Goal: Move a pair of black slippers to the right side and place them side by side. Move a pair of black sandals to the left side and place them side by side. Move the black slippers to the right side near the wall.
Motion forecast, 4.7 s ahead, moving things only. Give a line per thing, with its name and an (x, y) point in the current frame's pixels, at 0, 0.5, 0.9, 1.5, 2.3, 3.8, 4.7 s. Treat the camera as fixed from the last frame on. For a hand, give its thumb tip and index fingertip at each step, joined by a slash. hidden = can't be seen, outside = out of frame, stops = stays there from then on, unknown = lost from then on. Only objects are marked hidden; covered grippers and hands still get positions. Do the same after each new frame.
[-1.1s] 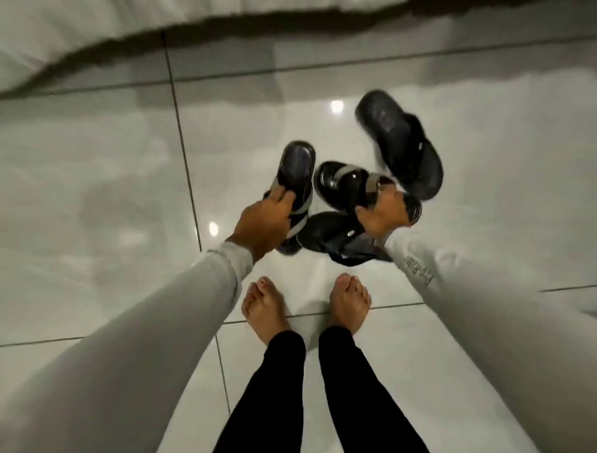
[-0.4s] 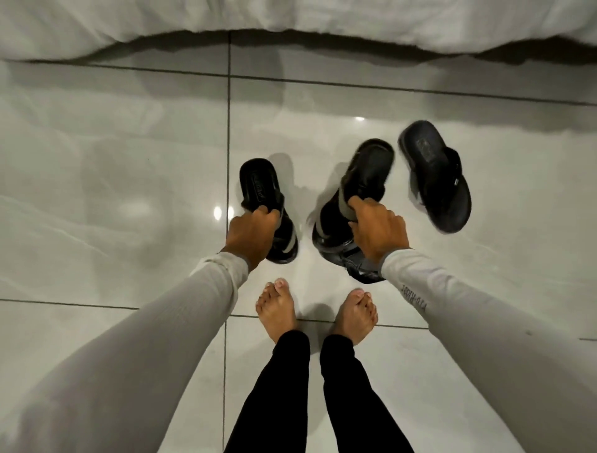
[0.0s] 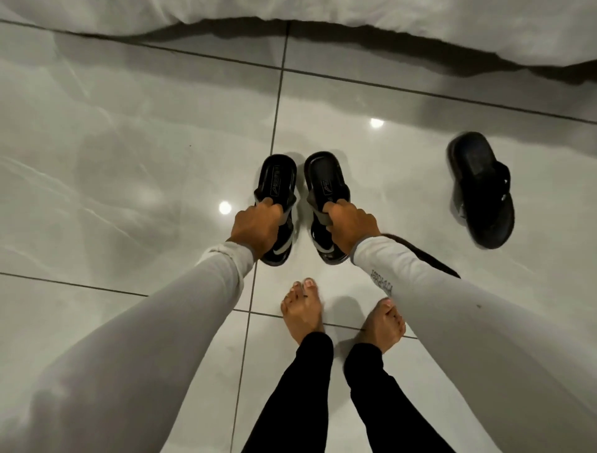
black flip-flop slipper: (420, 255) (420, 255) (427, 266) (447, 238) (449, 214) (542, 180) (530, 185)
black flip-flop slipper: (481, 190) (481, 190) (484, 184) (524, 223) (478, 224) (592, 188) (585, 189)
left hand: (271, 222)/(272, 214) (319, 253)/(323, 235) (416, 277)/(410, 254) (433, 247)/(414, 250) (457, 243)/(443, 207) (552, 215)/(546, 192) (402, 249)/(389, 199)
right hand: (334, 225)/(329, 212) (418, 261)/(414, 228) (492, 227)/(476, 200) (527, 251)/(523, 241) (501, 263)/(493, 240) outside/(591, 206) (457, 240)/(468, 191)

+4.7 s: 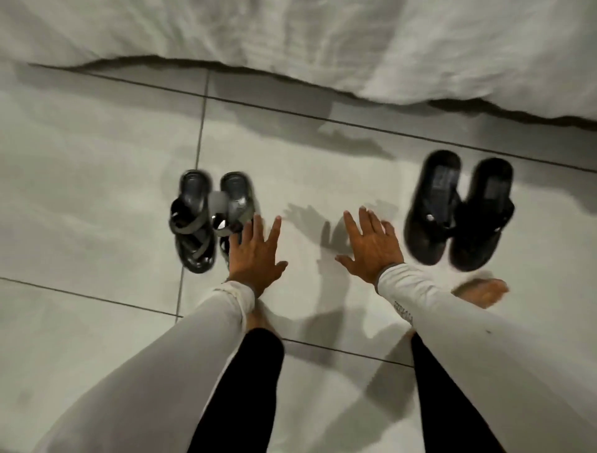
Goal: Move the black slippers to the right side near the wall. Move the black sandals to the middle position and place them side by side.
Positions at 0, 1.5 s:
black sandal with grey straps: (193, 221) (247, 175)
black sandal with grey straps: (235, 215) (283, 180)
left hand: (286, 261)/(276, 215) (234, 181)/(240, 174)
right hand: (338, 255)/(350, 211) (283, 185)/(288, 176)

